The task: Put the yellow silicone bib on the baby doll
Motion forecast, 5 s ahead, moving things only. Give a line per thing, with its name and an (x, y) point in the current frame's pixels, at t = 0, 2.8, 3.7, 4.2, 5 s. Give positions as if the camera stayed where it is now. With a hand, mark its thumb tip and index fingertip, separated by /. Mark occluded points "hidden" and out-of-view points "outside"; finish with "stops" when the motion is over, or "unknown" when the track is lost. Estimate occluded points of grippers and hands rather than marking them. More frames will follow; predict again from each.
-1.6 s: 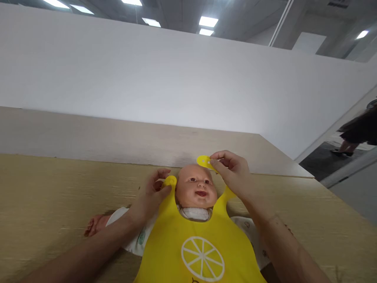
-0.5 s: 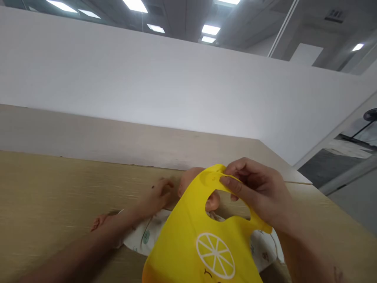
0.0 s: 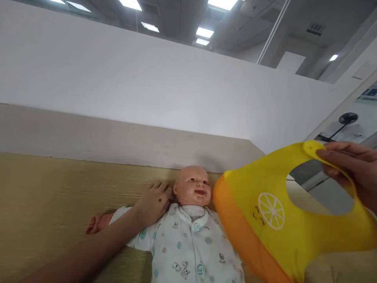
yellow silicone bib: (277, 211) hidden (289, 215) stops

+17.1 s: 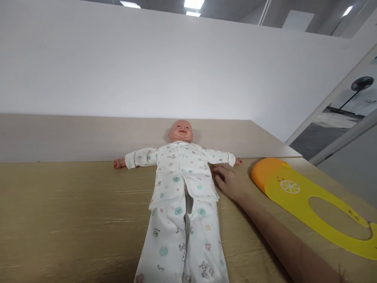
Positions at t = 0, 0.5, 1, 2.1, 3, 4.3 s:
right hand: (218, 176)/(211, 173) (217, 176)/(211, 173) (216, 175)/(210, 173) (217, 176)/(210, 172) (217, 176)/(210, 172) (254, 226)/(245, 206)

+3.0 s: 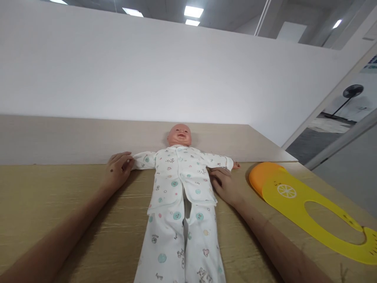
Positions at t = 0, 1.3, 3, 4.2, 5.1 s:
yellow silicone bib: (293, 197) (293, 197) (294, 196) hidden (194, 163)
left hand: (133, 161)/(134, 160) (136, 163)/(138, 158) (135, 164)/(136, 157) (166, 219)/(183, 199) (154, 138)/(165, 136)
right hand: (215, 180)/(209, 176) (252, 231)/(243, 211) (300, 216)/(295, 214) unknown

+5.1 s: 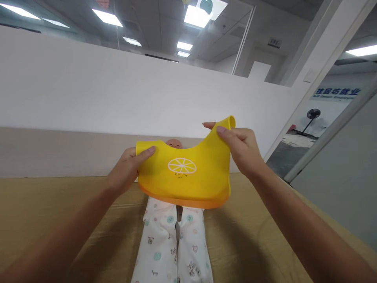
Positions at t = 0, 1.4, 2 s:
yellow silicone bib: (185, 167) (175, 170) (176, 171)
left hand: (156, 149)/(163, 148) (163, 154)/(167, 156) (161, 151)/(167, 148)
right hand: (217, 128)/(215, 147) (186, 149)/(183, 153) (185, 152)/(184, 151)

